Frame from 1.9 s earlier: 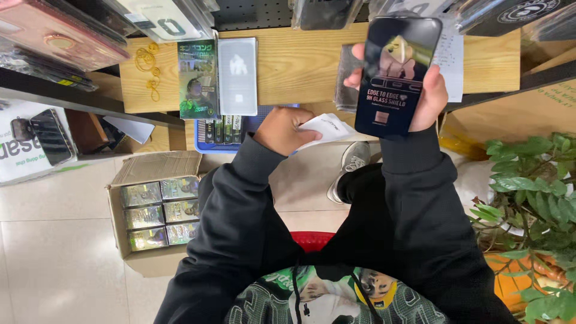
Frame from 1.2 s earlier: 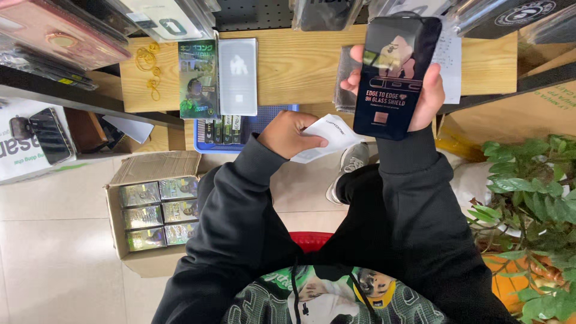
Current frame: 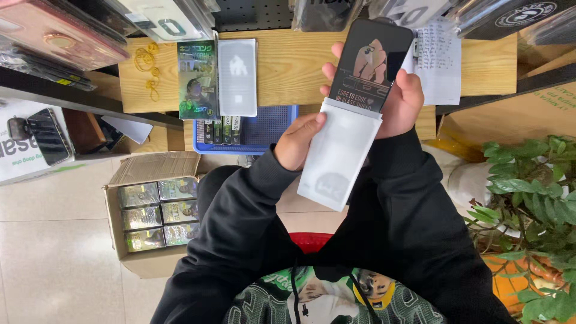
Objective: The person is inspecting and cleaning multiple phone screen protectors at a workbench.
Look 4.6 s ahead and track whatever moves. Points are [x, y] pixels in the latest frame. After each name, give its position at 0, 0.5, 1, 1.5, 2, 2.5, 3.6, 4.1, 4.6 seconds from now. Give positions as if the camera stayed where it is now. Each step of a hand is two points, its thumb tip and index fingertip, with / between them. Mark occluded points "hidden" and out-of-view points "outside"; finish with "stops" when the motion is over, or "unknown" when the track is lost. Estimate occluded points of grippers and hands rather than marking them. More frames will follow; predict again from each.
black glass screen protector: [368, 77] [341, 81] hidden hidden hidden hidden hidden hidden hidden
white paper sleeve: [339, 154] [333, 143] [326, 137] [291, 96] [310, 86] [307, 88] [300, 84] [308, 90] [309, 89]
left hand: [323, 116]/[343, 119] [311, 107]/[329, 110] [303, 99]/[320, 108] [253, 70]/[276, 71] [300, 90]/[270, 72] [301, 94]/[265, 80] [265, 82]/[266, 67] [297, 94]/[274, 78] [302, 95]/[272, 84]
right hand: [401, 73]/[353, 42] [367, 103]/[338, 62] [337, 107]/[326, 90] [305, 131]/[310, 129] [317, 86]/[343, 77] [309, 91]/[345, 80] [320, 89]/[322, 75] [313, 92]/[343, 70] [313, 93]/[347, 78]

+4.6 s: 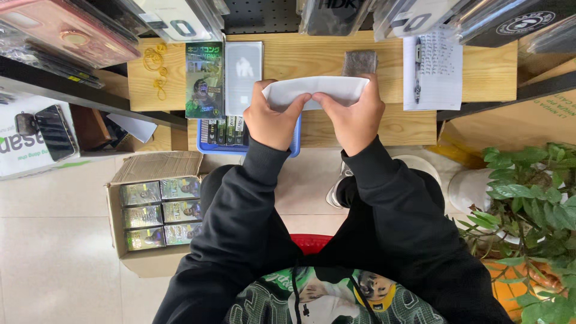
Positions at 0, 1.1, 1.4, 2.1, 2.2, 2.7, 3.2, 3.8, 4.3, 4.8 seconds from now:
white paper sleeve: [315, 91] [319, 87] [314, 80] [322, 72] stops
white paper sleeve: [243, 76] [243, 76] [243, 76] [243, 76] [251, 72] [273, 87] [277, 88] [283, 86] [286, 103] [289, 167]
left hand: [308, 97]/[278, 85] [260, 84]/[245, 70] [266, 97]/[249, 77] [258, 101]/[240, 72] [256, 102]/[239, 69] [250, 99]/[248, 76] [253, 89]/[244, 74] [264, 86]/[262, 85] [263, 89]/[265, 86] [282, 86]/[309, 84]
right hand: [319, 95]/[352, 81] [318, 98]/[312, 86] [315, 108]/[311, 90] [305, 110]/[306, 92] [302, 112]/[305, 95] [294, 119]/[291, 104] [290, 131]/[286, 115] [289, 132]/[283, 115] [287, 110]/[285, 114] [296, 138]/[295, 139]

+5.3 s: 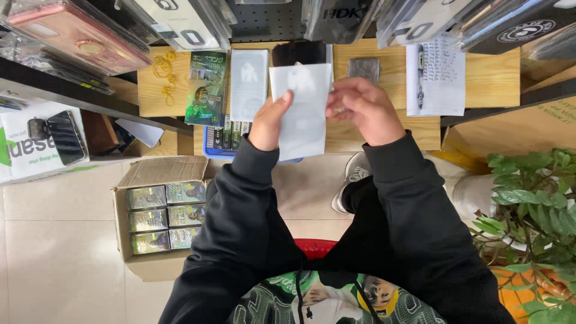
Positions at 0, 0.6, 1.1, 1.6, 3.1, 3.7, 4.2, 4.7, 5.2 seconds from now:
white paper sleeve: [301, 112] [348, 163] [345, 170] [331, 185] [281, 160] [244, 80] [292, 94] [274, 156] [279, 83]
black glass screen protector: [299, 54] [380, 89] [384, 90] [338, 132] [288, 107] [278, 101] [315, 126] [280, 101] [305, 115]
left hand: [287, 92]/[300, 85] [340, 146]/[380, 139] [334, 131]/[382, 139] [311, 112]/[365, 132] [258, 86]/[302, 75] [243, 84]/[289, 68] [295, 104]/[332, 103] [245, 76]/[294, 64] [265, 85]/[303, 79]
right hand: [343, 100]/[332, 88] [422, 73]/[381, 40] [435, 57]/[402, 26] [377, 91]/[343, 69] [293, 170]/[275, 132] [285, 192]/[265, 158] [338, 124]/[325, 77] [292, 193]/[270, 157] [299, 165]/[278, 128]

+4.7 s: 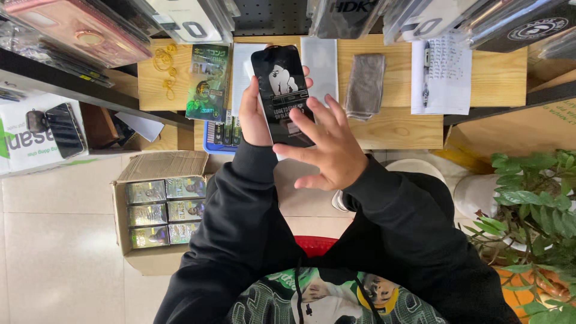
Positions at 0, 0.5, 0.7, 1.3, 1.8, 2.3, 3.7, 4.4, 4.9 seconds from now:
white paper sleeve: [276, 153] [283, 78] [301, 88] [299, 87] [298, 87] [337, 155] [294, 152] [298, 152] [294, 148]
black glass screen protector: [284, 97] [309, 112] [318, 123] [322, 127] [319, 122] [312, 119] [286, 97] [290, 100] [282, 96]
left hand: [249, 70]/[299, 59] [269, 80]/[308, 75] [293, 93]/[331, 84] [311, 102]/[337, 90] [295, 97]/[335, 83] [284, 89]/[332, 88] [247, 72]/[266, 44] [249, 76]/[270, 46] [241, 74]/[264, 44]
right hand: [294, 190]/[273, 153] [302, 163]/[282, 125] [321, 148]/[300, 102] [321, 143]/[314, 91] [345, 118]/[347, 63] [346, 130]/[344, 68] [326, 183]/[308, 146] [319, 180]/[304, 144] [326, 173]/[315, 135]

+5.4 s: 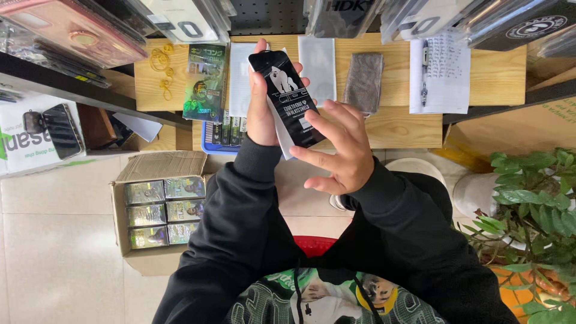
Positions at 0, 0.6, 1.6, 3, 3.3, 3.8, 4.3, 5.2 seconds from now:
white paper sleeve: [281, 135] [311, 145] [317, 108] [307, 99] [307, 102] [311, 102] [310, 114] [317, 182]
black glass screen protector: [288, 99] [326, 132] [331, 120] [355, 119] [354, 118] [353, 117] [357, 116] [329, 135]
left hand: [256, 77]/[264, 46] [312, 109]/[325, 70] [343, 138]/[313, 63] [324, 108]/[302, 61] [324, 108]/[302, 61] [324, 107]/[312, 66] [311, 99]/[310, 62] [304, 97]/[358, 113]
right hand: [306, 189]/[291, 152] [335, 148]/[316, 110] [359, 134]/[337, 90] [396, 85]/[346, 68] [396, 83]/[346, 68] [399, 80]/[349, 65] [403, 84]/[366, 56] [380, 75]/[351, 63]

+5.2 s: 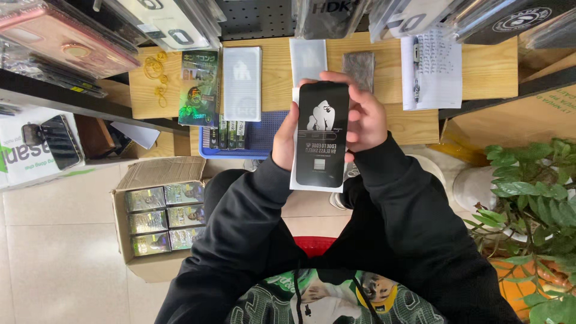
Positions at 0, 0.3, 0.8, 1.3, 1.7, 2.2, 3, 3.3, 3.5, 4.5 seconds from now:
white paper sleeve: [311, 182] [303, 178] [282, 170] [278, 168] [287, 93] [289, 102] [297, 110] [279, 100] [263, 92] [249, 94]
black glass screen protector: [321, 134] [306, 125] [304, 131] [297, 124] [308, 120] [306, 129] [308, 144] [301, 124] [293, 106] [282, 105]
gray cleaning cloth: [358, 71] [358, 71] [354, 85] [353, 92] [361, 82] [326, 96] [325, 100] [320, 108] [311, 126] [316, 129]
left hand: [295, 98]/[348, 111] [272, 98]/[323, 83] [270, 107]/[320, 85] [262, 97]/[322, 94] [288, 97]/[320, 87] [291, 102]/[313, 85] [300, 105]/[311, 85] [281, 99]/[305, 85] [264, 90]/[305, 80] [255, 98]/[271, 60]
right hand: [368, 73]/[339, 63] [380, 65]/[379, 61] [356, 82]/[381, 59] [352, 90]/[363, 69] [360, 85]/[365, 80] [326, 99]/[320, 96] [316, 111]/[308, 103] [307, 127]/[296, 120] [298, 148]/[286, 141] [310, 117]/[323, 114]

